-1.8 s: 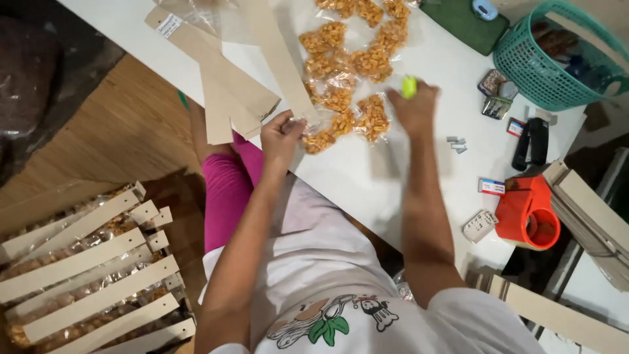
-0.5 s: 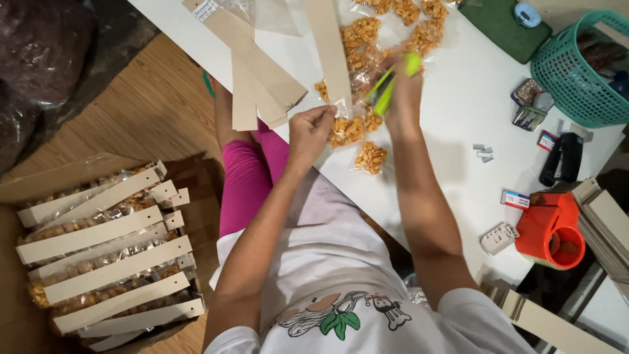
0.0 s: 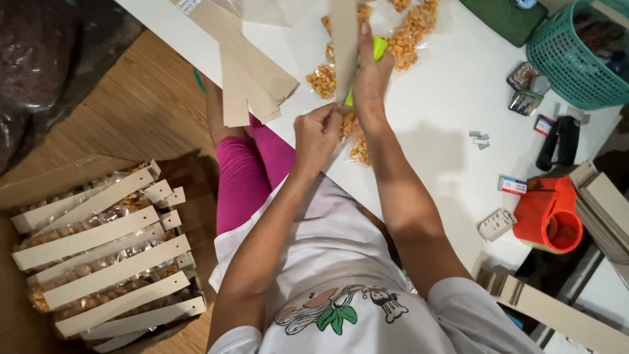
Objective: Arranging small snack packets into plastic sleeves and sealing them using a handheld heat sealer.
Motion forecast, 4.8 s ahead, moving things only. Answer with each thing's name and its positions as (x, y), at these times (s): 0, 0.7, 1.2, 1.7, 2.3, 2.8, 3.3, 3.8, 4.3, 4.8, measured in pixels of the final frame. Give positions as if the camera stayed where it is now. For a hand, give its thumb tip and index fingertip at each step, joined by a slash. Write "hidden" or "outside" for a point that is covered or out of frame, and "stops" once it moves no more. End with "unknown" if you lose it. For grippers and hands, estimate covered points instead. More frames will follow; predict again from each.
lime green stapler: (366, 67) (387, 141) (360, 90) (371, 77) (370, 82) (400, 97) (390, 81) (350, 105) (354, 79) (351, 84)
labeled cardboard strip: (344, 49) (287, 66) (311, 57) (328, 64) (319, 70) (295, 73) (289, 75) (288, 75) (323, 76) (326, 79)
small orange snack packet: (329, 137) (320, 149) (333, 152) (336, 154) (341, 163) (337, 163) (334, 161) (333, 163) (335, 165) (339, 169)
small orange snack packet: (361, 149) (355, 143) (330, 128) (338, 132) (337, 137) (327, 139) (323, 139) (328, 150) (334, 152) (338, 155)
small orange snack packet: hidden (356, 97) (356, 97) (356, 97) (356, 97) (356, 97) (349, 106) (312, 130) (328, 138) (334, 138)
small orange snack packet: hidden (353, 136) (353, 136) (353, 136) (353, 136) (353, 136) (353, 136) (353, 136) (353, 136) (337, 132)
left hand: (337, 111)/(349, 108) (296, 114)/(297, 109) (308, 113)/(313, 108) (326, 113)/(332, 115) (322, 119)/(325, 118) (305, 119)/(308, 115) (302, 117)/(303, 114) (303, 108)/(309, 114) (320, 117)/(321, 134) (322, 118)/(323, 132)
right hand: (365, 28)/(346, 43) (378, 153)/(383, 147) (337, 108)/(338, 85) (378, 40)/(362, 62) (349, 67)/(363, 81) (381, 112)/(390, 108) (371, 99)/(373, 94) (331, 115)/(333, 112) (360, 43)/(340, 70) (346, 52)/(337, 62)

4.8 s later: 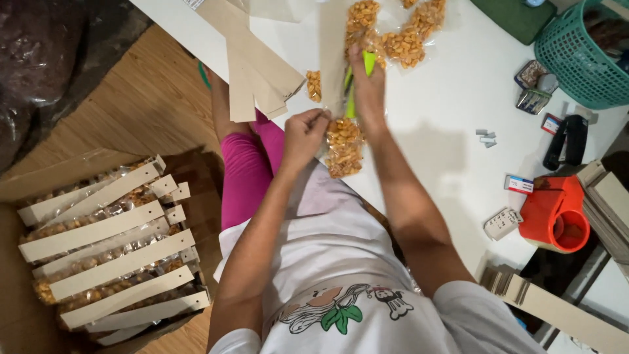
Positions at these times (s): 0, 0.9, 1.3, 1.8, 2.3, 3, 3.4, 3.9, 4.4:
lime green stapler: (358, 81) (353, 81) (367, 70) (352, 65) (432, 37) (355, 68) (369, 58) (359, 59) (348, 67)
labeled cardboard strip: (333, 75) (312, 75) (327, 77) (331, 74) (307, 76) (323, 71) (323, 75) (334, 80) (330, 85)
small orange snack packet: (344, 165) (344, 169) (346, 170) (351, 169) (351, 170) (355, 173) (355, 173) (358, 173) (359, 178)
small orange snack packet: (344, 151) (340, 153) (343, 155) (348, 153) (344, 153) (350, 156) (350, 157) (353, 158) (354, 163)
small orange snack packet: (343, 133) (335, 138) (341, 142) (345, 140) (338, 139) (346, 142) (345, 144) (349, 145) (349, 151)
small orange snack packet: (352, 129) (331, 120) (339, 126) (343, 124) (330, 123) (341, 127) (341, 129) (346, 131) (345, 137)
small orange snack packet: (404, 48) (404, 48) (404, 48) (404, 48) (403, 54) (339, 110) (338, 114) (345, 115) (342, 121)
left hand: (328, 114)/(329, 129) (313, 106)/(319, 105) (324, 109)/(331, 115) (330, 105)/(334, 117) (308, 101)/(311, 100) (317, 99)/(324, 94) (321, 98)/(323, 114) (328, 100)/(328, 120) (324, 105)/(327, 121)
right hand: (354, 47)/(345, 58) (330, 100)/(333, 75) (371, 33)/(356, 42) (348, 30)/(341, 39) (422, 41)/(430, 36) (331, 91)/(337, 74) (352, 39)/(346, 43) (366, 15)/(383, 29) (346, 30)/(330, 50)

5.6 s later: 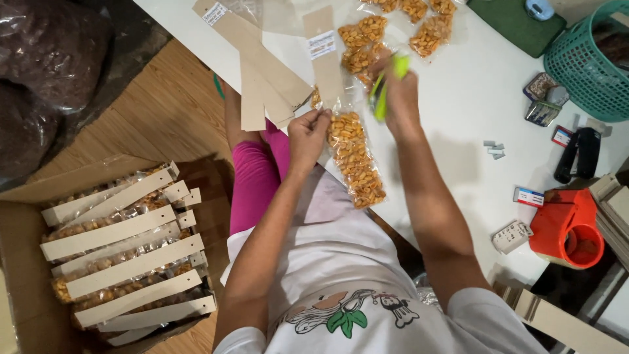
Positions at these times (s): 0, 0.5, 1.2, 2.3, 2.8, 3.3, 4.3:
lime green stapler: (387, 85) (365, 78) (401, 90) (364, 74) (402, 51) (367, 96) (362, 61)
labeled cardboard strip: (335, 102) (346, 105) (334, 122) (352, 123) (336, 130) (342, 131) (344, 141)
small orange snack packet: (369, 195) (368, 199) (375, 208) (374, 210) (379, 209) (383, 214) (386, 220)
small orange snack packet: (363, 180) (363, 184) (368, 192) (369, 194) (370, 193) (374, 198) (377, 204)
small orange snack packet: (358, 167) (360, 172) (361, 178) (364, 181) (363, 180) (368, 186) (370, 191)
small orange snack packet: (353, 154) (356, 159) (354, 166) (360, 169) (356, 168) (362, 173) (364, 179)
small orange snack packet: (349, 141) (353, 146) (347, 153) (356, 156) (349, 156) (355, 160) (357, 167)
small orange snack packet: (345, 125) (356, 129) (339, 139) (365, 136) (345, 140) (352, 148) (359, 149)
small orange snack packet: (360, 61) (359, 86) (358, 120) (352, 129) (336, 130) (345, 135) (345, 141)
small orange snack packet: hidden hidden (384, 57) (384, 57) (377, 62) (338, 121) (339, 127)
left hand: (329, 112)/(335, 116) (340, 120)/(347, 122) (322, 116)/(326, 111) (342, 112)/(344, 120) (314, 109)/(318, 111) (323, 107)/(325, 114) (321, 116)/(327, 120)
right hand: (385, 55)/(374, 73) (366, 42)/(353, 51) (372, 100)/(374, 83) (369, 37)/(356, 50) (389, 62)/(396, 56) (342, 105)/(348, 98) (342, 43)/(347, 52)

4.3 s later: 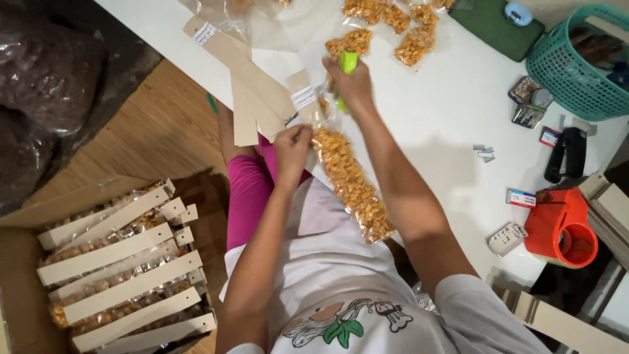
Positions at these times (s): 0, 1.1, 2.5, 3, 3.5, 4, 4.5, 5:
lime green stapler: (346, 75) (368, 101) (335, 86) (346, 98) (430, 140) (382, 160) (345, 131) (342, 142)
labeled cardboard strip: (332, 152) (338, 152) (348, 160) (354, 163) (64, 226) (105, 202) stops
labeled cardboard strip: hidden hidden hidden hidden hidden (239, 74) (236, 74) (202, 91)
small orange snack packet: (377, 229) (378, 229) (376, 235) (367, 238) hidden hidden hidden hidden
small orange snack packet: hidden (340, 122) (332, 134) hidden hidden hidden hidden hidden
small orange snack packet: (312, 111) (312, 111) (312, 111) (312, 111) (312, 111) (312, 111) (312, 111) (322, 120)
left hand: (309, 129)/(315, 133) (304, 120)/(306, 114) (317, 122)/(324, 135) (317, 139)/(319, 153) (14, 262)/(25, 245) (270, 94)/(246, 105) (243, 89)/(244, 99) (236, 132)/(240, 130)
right hand: (326, 59)/(331, 66) (346, 124)/(343, 99) (329, 50)/(322, 73) (343, 66)/(345, 78) (430, 108)/(424, 124) (373, 136)/(371, 149) (351, 137)/(339, 113) (344, 142)/(342, 135)

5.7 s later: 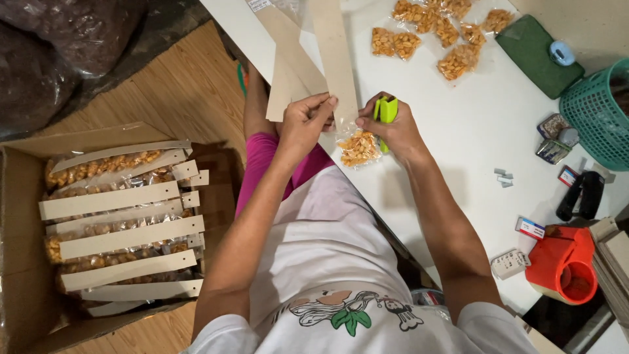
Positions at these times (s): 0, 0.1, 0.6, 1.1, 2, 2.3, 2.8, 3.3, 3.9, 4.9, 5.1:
lime green stapler: (386, 116) (389, 114) (413, 96) (391, 92) (412, 60) (405, 63) (383, 122) (385, 101) (392, 88) (415, 114) (393, 120)
labeled cardboard strip: (334, 54) (335, 51) (366, 59) (377, 59) (309, 58) (293, 60) (296, 68) (325, 45) (379, 53) (327, 70) (342, 59)
small orange snack packet: (359, 148) (361, 145) (365, 138) (371, 128) (356, 133) (334, 129) (324, 129) (351, 138) (364, 143) (353, 156) (360, 154)
small orange snack packet: hidden hidden hidden hidden (401, 92) (401, 92) (358, 118) (350, 128) (364, 134) (351, 145) (353, 146)
small orange snack packet: hidden hidden hidden hidden (357, 65) (357, 65) (357, 65) (357, 65) (357, 65) (390, 140) (357, 135)
left hand: (335, 101)/(337, 95) (346, 120)/(341, 103) (359, 124)/(361, 124) (366, 121)/(364, 126) (333, 126)/(338, 124) (314, 118)/(317, 116) (307, 113)/(304, 102) (329, 119)/(337, 108) (356, 120)/(360, 118) (333, 122)/(336, 117) (339, 123)/(342, 116)
right hand: (355, 123)/(364, 114) (358, 122)/(367, 110) (434, 62)/(405, 81) (398, 54)/(384, 71) (409, 70)/(403, 44) (395, 67)/(394, 49) (373, 132)/(383, 110) (358, 110)/(364, 99) (402, 47)/(397, 62) (398, 131)/(403, 125) (369, 125)/(374, 123)

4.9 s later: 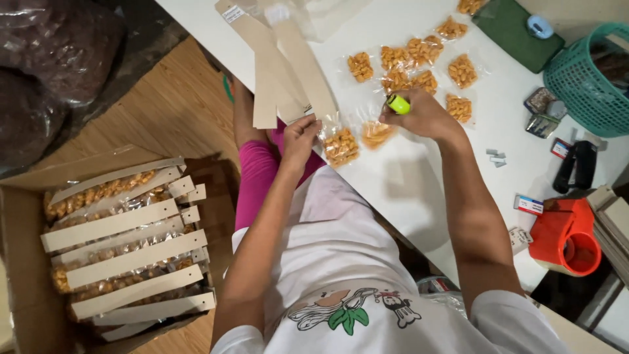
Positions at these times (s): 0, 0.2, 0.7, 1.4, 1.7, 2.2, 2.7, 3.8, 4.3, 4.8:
lime green stapler: (397, 104) (376, 113) (395, 97) (363, 70) (369, 67) (375, 104) (394, 79) (414, 87) (373, 94) (377, 80)
labeled cardboard strip: (307, 71) (319, 58) (333, 55) (335, 59) (305, 85) (313, 66) (339, 66) (323, 75) (329, 73) (358, 70)
small orange snack packet: (342, 152) (348, 150) (350, 150) (355, 156) (350, 161) (352, 161) (353, 159) (358, 171) (361, 171) (364, 169)
small orange snack packet: (339, 143) (341, 143) (346, 145) (353, 147) (345, 149) (348, 150) (353, 150) (354, 161) (357, 161) (362, 159)
small orange snack packet: (376, 133) (344, 131) (349, 133) (349, 136) (339, 138) (344, 142) (352, 139) (348, 150) (352, 151) (360, 150)
small orange snack packet: (360, 66) (360, 66) (360, 66) (363, 84) (365, 93) (343, 122) (352, 126) (341, 135) (347, 140) (359, 140)
small orange snack packet: (395, 81) (395, 81) (395, 81) (395, 81) (395, 81) (395, 81) hidden (382, 108) (347, 124) (362, 127)
left hand: (319, 122)/(322, 116) (324, 122)/(327, 115) (342, 117)/(343, 115) (337, 117)/(338, 125) (318, 117)/(318, 113) (318, 118)/(322, 113) (339, 112)/(344, 115) (325, 116)/(325, 110) (333, 109)/(334, 107) (352, 112)/(356, 116)
right hand: (383, 123)/(387, 117) (353, 120)/(358, 118) (390, 69)/(382, 81) (351, 50)/(360, 56) (361, 81)/(372, 64) (357, 113)/(357, 108) (406, 44)/(388, 61) (398, 95)/(408, 80) (352, 102)/(355, 90) (387, 39)/(384, 74)

